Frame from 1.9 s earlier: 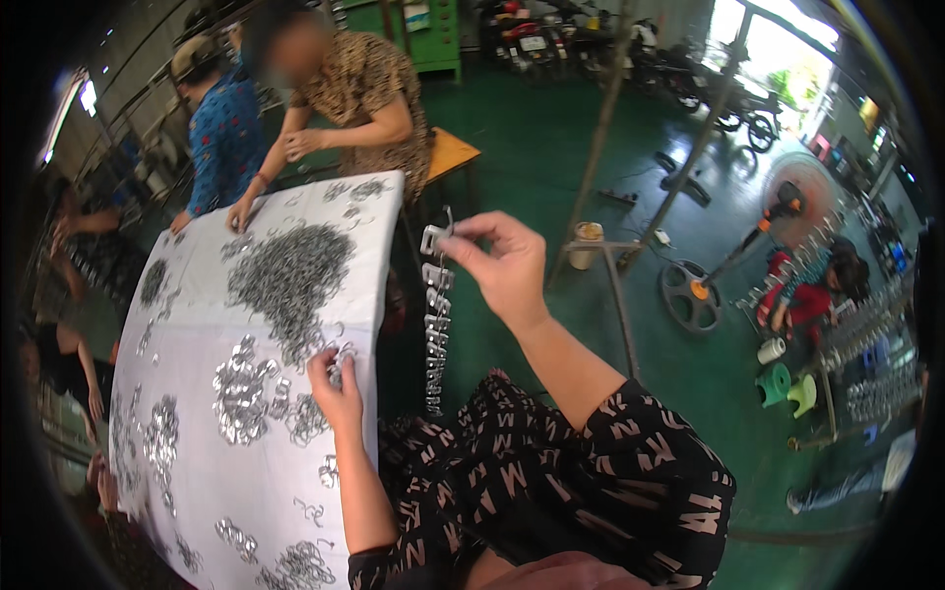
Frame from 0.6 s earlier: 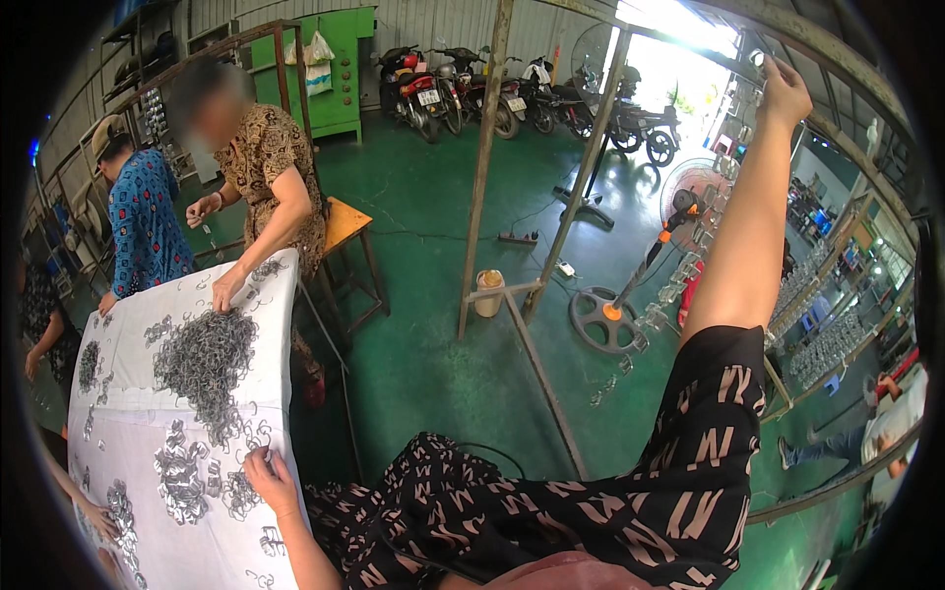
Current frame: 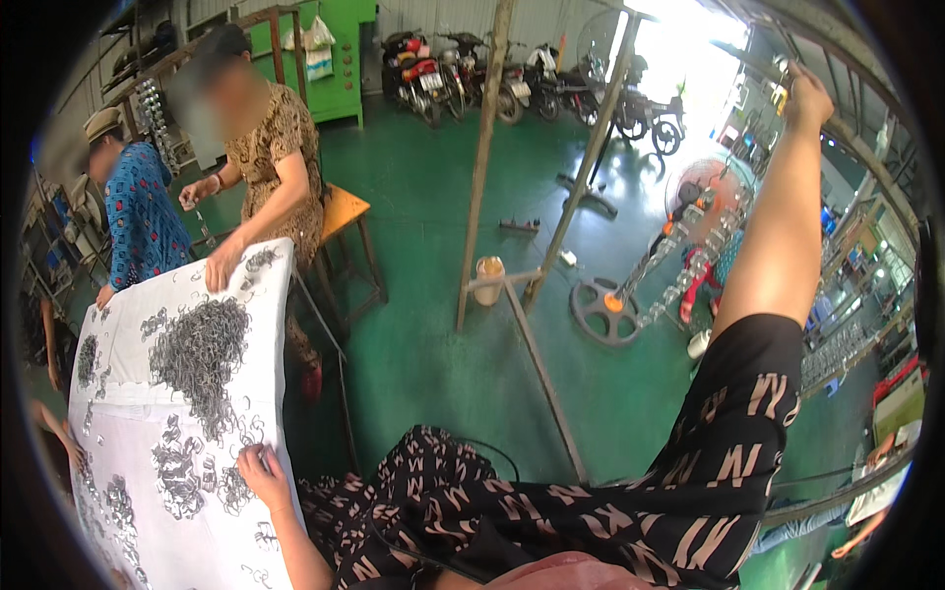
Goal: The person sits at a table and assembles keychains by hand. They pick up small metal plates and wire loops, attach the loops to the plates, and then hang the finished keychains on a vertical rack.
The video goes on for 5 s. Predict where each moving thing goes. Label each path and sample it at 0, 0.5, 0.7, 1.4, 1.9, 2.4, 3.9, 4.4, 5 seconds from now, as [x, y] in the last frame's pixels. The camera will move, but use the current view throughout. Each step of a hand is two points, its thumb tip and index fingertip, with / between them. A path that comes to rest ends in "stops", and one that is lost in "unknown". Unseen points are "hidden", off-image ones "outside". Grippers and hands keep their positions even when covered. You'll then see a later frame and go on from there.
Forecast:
long chain of metal plates and wire loops: [709, 248] [723, 234] [711, 261] [713, 221] [724, 241] [717, 234] hidden hidden hidden
short chain of metal plates and wire loops: hidden hidden hidden hidden hidden hidden [286, 518] [287, 491] [277, 488]
left hand: [265, 451]/[260, 448] [263, 452]/[256, 448] [262, 453]/[256, 449] [261, 454]/[255, 450] [261, 454]/[255, 450] [262, 453]/[257, 451] [282, 524]/[277, 521] [278, 493]/[274, 493] [283, 497]/[274, 497]
right hand: [788, 58]/[794, 61] [810, 84]/[814, 89] [814, 106]/[816, 108] [688, 319]/[686, 319] [631, 341]/[646, 337] [621, 342]/[625, 345] [293, 527]/[287, 518] [300, 496]/[297, 488] [231, 463]/[220, 456]

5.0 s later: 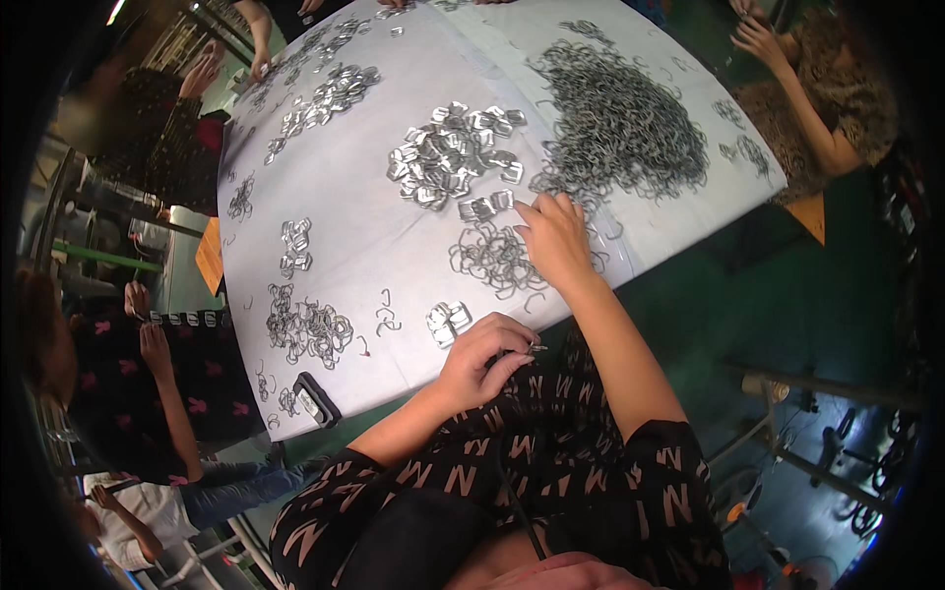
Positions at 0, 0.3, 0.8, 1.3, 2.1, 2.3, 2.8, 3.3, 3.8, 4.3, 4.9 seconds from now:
short chain of metal plates and wire loops: [537, 348] [503, 320] [526, 268] [545, 247] [581, 211] [571, 208] [548, 198] [422, 204] [496, 214] [555, 191] [615, 164]
left hand: [527, 357]/[522, 351] [497, 333]/[491, 325] [511, 287]/[505, 279] [533, 270]/[531, 259] [531, 189]/[526, 190] [534, 174]/[535, 173] [536, 206]/[527, 199] [420, 205]/[409, 204] [485, 224]/[478, 218] [521, 224]/[517, 211] [554, 221]/[551, 220]
right hand: [521, 229]/[520, 210] [512, 204]/[515, 194] [534, 243]/[541, 229] [556, 252]/[564, 234] [581, 230]/[594, 204] [571, 224]/[585, 195] [546, 217]/[561, 183] [487, 220]/[492, 199] [530, 201]/[527, 183] [565, 201]/[561, 141] [628, 168]/[638, 118]

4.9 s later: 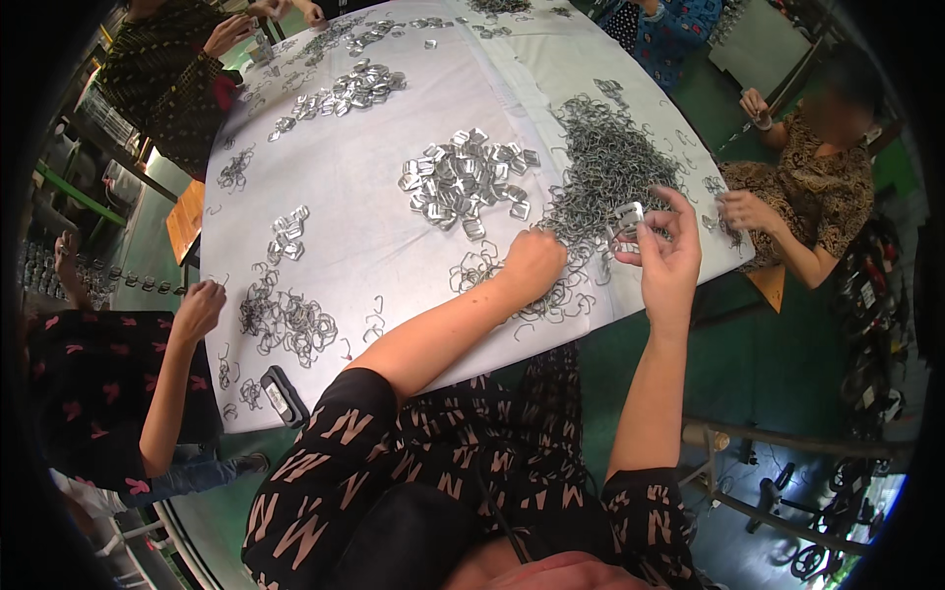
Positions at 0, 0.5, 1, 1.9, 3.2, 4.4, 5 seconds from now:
short chain of metal plates and wire loops: [628, 221] [613, 220] [564, 220] [510, 201] [603, 204] [439, 183] [586, 222]
left hand: [546, 259]/[543, 258] [532, 235]/[532, 235] [550, 220]/[544, 211] [500, 194]/[498, 185] [495, 229]/[491, 228] [425, 179]/[416, 169] [559, 267]/[555, 253]
right hand: [639, 227]/[655, 187] [616, 234]/[638, 196] [565, 230]/[586, 185] [552, 196]/[552, 191] [605, 213]/[615, 161] [473, 234]/[481, 222] [603, 221]/[593, 216]

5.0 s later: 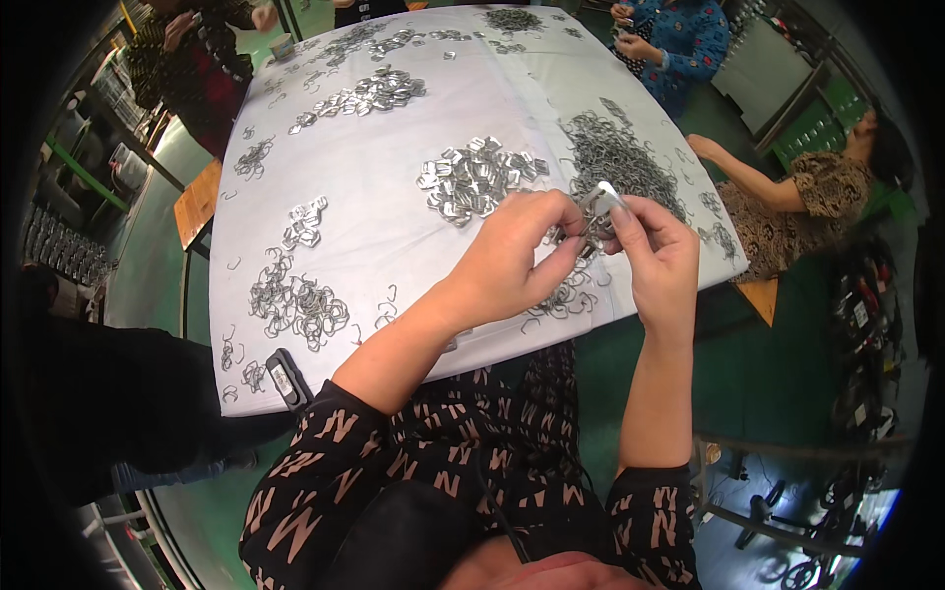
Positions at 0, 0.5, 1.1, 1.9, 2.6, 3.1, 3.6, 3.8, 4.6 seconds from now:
short chain of metal plates and wire loops: [598, 209] [644, 330] [587, 371] [564, 368] [554, 371] [542, 375] [541, 368] stops
pile of shiny metal plates: [477, 178] [477, 178] [477, 178] [480, 173] [463, 220] stops
small pile of wire loops: [558, 295] [558, 295] [534, 280] [540, 289] stops
left hand: [574, 247]/[572, 233] [610, 349]/[615, 336] [575, 304]/[565, 259] [504, 180]/[490, 150] [504, 241]/[506, 216] [523, 261]/[526, 254] [532, 253]/[526, 248] [530, 255]/[524, 255] [543, 354]/[542, 349]
right hand: [612, 209]/[603, 206] [651, 337]/[654, 329] [604, 377]/[608, 371] [572, 376]/[575, 372] [560, 380]/[564, 373] [551, 385]/[557, 380] [552, 383]/[558, 376] [554, 381]/[558, 374] [549, 374]/[555, 367]

